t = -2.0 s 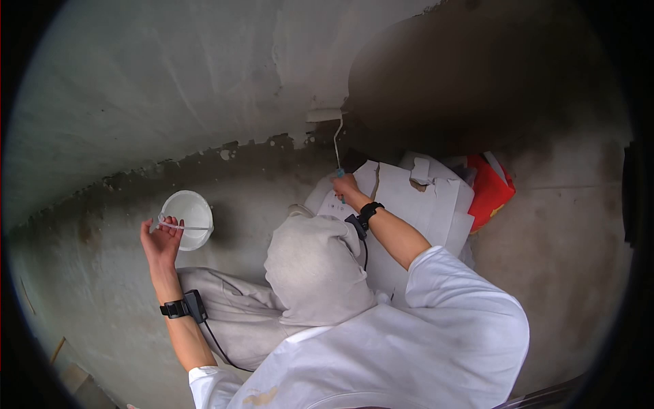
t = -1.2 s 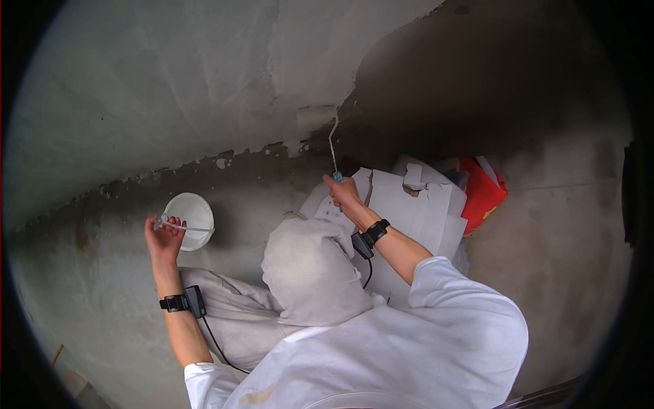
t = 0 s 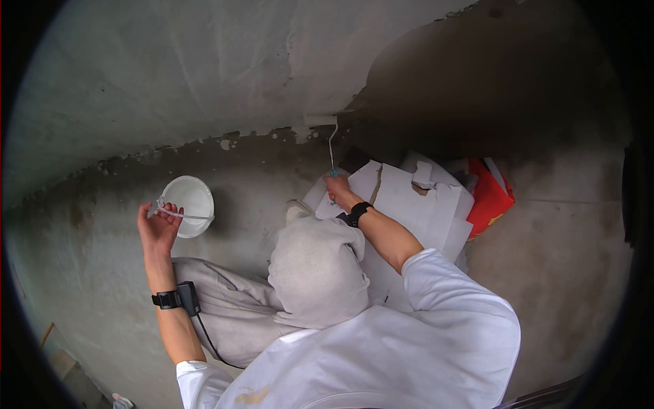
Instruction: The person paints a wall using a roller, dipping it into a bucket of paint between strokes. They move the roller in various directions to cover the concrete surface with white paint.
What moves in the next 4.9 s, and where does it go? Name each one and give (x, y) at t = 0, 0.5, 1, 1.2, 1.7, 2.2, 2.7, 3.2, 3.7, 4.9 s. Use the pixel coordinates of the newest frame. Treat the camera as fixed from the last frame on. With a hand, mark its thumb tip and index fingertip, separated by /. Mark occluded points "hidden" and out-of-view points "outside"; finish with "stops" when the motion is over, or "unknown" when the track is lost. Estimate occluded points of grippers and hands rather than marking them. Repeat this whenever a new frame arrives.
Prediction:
small paint roller with blue handle: (331, 143) (324, 148) (342, 134) (335, 139) (228, 186) (248, 186) (252, 192) (256, 192) (255, 192) (265, 193)
small white paint bucket: (187, 207) (182, 209) (176, 215) (175, 216) (187, 213) (220, 208) (228, 208) (229, 207) (230, 206) (225, 198)
left hand: (150, 202)/(161, 205) (147, 203)/(159, 204) (144, 206)/(155, 210) (147, 203)/(158, 208) (164, 200)/(180, 198) (200, 185)/(219, 190) (213, 187)/(223, 194) (215, 184)/(226, 191) (214, 185)/(225, 191) (206, 177)/(220, 184)
right hand: (323, 176)/(327, 183) (320, 172)/(326, 180) (334, 174)/(346, 183) (334, 184)/(350, 191) (277, 192)/(278, 182) (267, 182)/(273, 182) (270, 185)/(274, 191) (269, 185)/(274, 190) (269, 186)/(274, 191) (295, 209)/(301, 198)

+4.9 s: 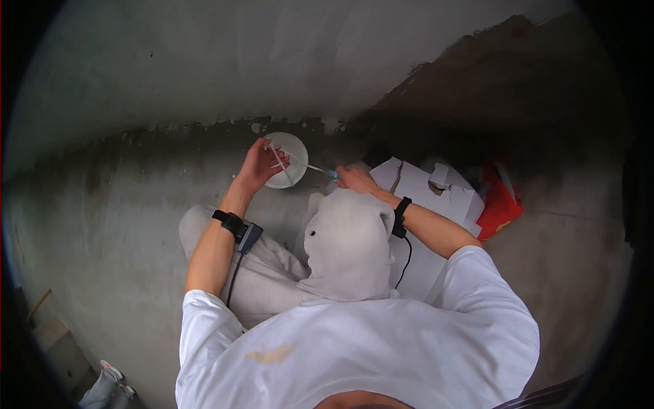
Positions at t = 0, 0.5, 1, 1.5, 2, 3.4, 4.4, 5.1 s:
small paint roller with blue handle: (312, 167) (318, 165) (321, 164) (325, 167) (323, 167) (292, 28) outside outside
small white paint bucket: (282, 161) (280, 161) (276, 160) (280, 162) (284, 163) (208, 34) (231, 20) (282, 21)
left hand: (269, 139)/(279, 148) (260, 137)/(275, 146) (257, 135)/(273, 144) (257, 136)/(274, 148) (254, 134)/(272, 147) (194, 30)/(208, 32) (211, 10)/(227, 13) (249, 10)/(262, 17)
right hand: (337, 183)/(343, 175) (348, 191)/(356, 187) (355, 191)/(361, 186) (357, 193)/(364, 186) (357, 193)/(361, 184) (379, 7)/(402, 10) outside/(418, 23) outside/(363, 11)

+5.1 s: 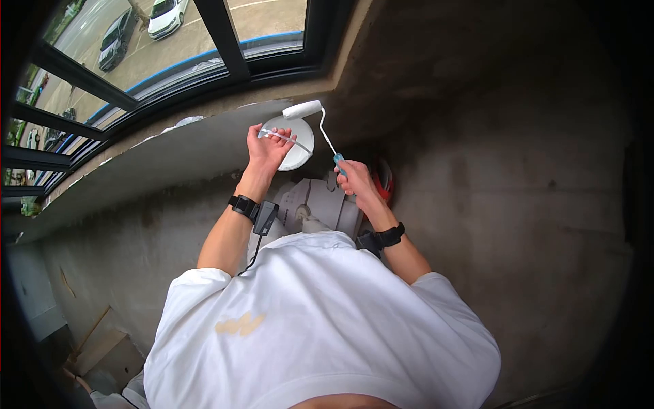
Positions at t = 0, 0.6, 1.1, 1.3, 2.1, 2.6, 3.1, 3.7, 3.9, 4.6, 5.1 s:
small paint roller with blue handle: (322, 128) (332, 117) (337, 119) (339, 120) (348, 123) (354, 125) (356, 128) (344, 118) (338, 114) (347, 117) (350, 118)
small white paint bucket: (287, 142) (308, 133) (316, 132) (319, 132) (326, 133) (327, 133) (326, 132) (315, 120) (306, 117) (317, 120) (322, 122)
left hand: (259, 127)/(270, 133) (285, 114)/(296, 122) (294, 113)/(306, 120) (296, 114)/(307, 121) (303, 115)/(314, 122) (304, 115)/(315, 122) (307, 115)/(317, 122) (303, 107)/(312, 113) (297, 102)/(306, 108) (300, 109)/(311, 115) (304, 111)/(315, 116)
right hand: (337, 163)/(335, 174) (348, 146)/(344, 156) unknown

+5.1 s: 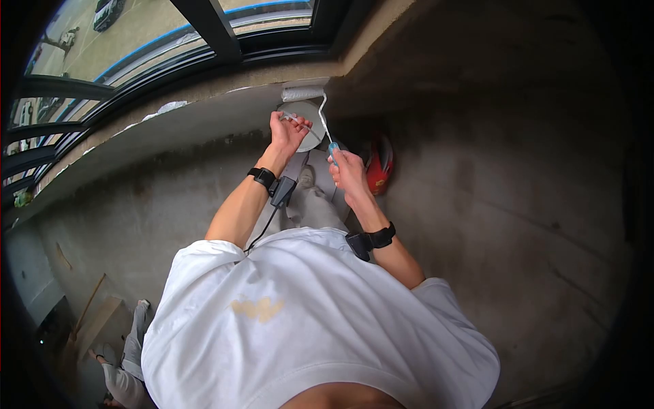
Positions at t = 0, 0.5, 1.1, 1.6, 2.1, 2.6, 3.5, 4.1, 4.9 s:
small paint roller with blue handle: (322, 116) (321, 116) (320, 115) (321, 115) (327, 117) (329, 127) (331, 126) (336, 124) (339, 120)
small white paint bucket: (300, 126) (300, 126) (299, 124) (296, 130) (282, 139) (238, 162) (211, 181) (210, 188) (210, 194)
left hand: (282, 111)/(294, 118) (283, 112)/(295, 118) (284, 112)/(295, 119) (283, 119)/(292, 125) (261, 133)/(271, 139) (213, 161)/(222, 165) (183, 190)/(193, 187) (183, 197)/(191, 197) (183, 202)/(192, 200)
right hand: (335, 149)/(331, 162) (334, 150)/(329, 162) (331, 145)/(327, 157) (333, 144)/(328, 156) (337, 147)/(333, 159) (336, 156)/(331, 168) (334, 150)/(329, 163) (339, 143)/(334, 157) (342, 138)/(338, 151)

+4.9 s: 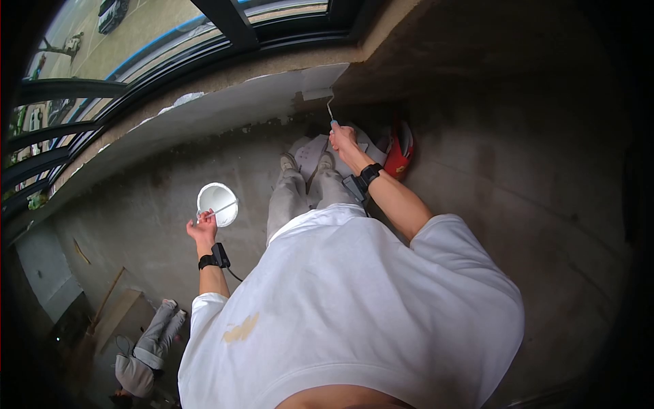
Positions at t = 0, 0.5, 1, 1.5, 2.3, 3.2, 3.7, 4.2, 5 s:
small paint roller with blue handle: (329, 106) (331, 103) (337, 104) (329, 110) (347, 77) (358, 85) (363, 89) (365, 92) (368, 96)
right hand: (334, 120)/(332, 131) (333, 118)/(333, 129) (344, 120)/(342, 131) (354, 147)/(347, 155) (369, 140)/(359, 144) unknown

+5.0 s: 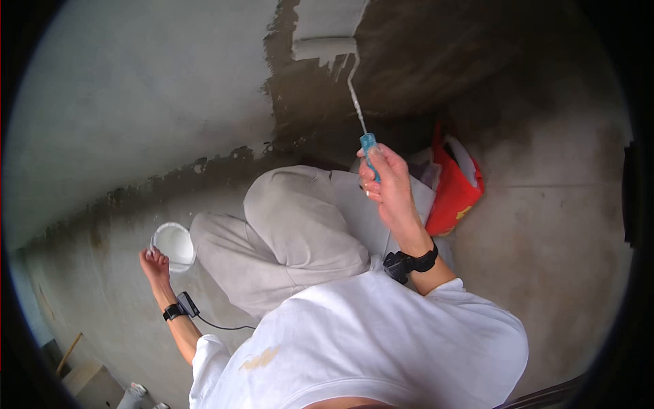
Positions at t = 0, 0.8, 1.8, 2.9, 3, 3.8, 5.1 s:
small paint roller with blue handle: (352, 90) (339, 119) (352, 96) (327, 123) (327, 124) (337, 112) (358, 70)
small white paint bucket: (173, 247) (180, 215) (205, 189) (198, 193) (196, 194) (196, 197) (192, 206)
left hand: (145, 248)/(151, 251) (147, 209)/(155, 209) (175, 188)/(183, 179) (169, 195)/(178, 186) (169, 195)/(177, 187) (168, 196)/(176, 189) (166, 200)/(172, 195)
right hand: (375, 150)/(365, 157) (369, 186)/(357, 190) (378, 155)/(366, 164) (351, 165)/(346, 172) (349, 165)/(344, 172) (358, 162)/(353, 171) (378, 145)/(365, 152)

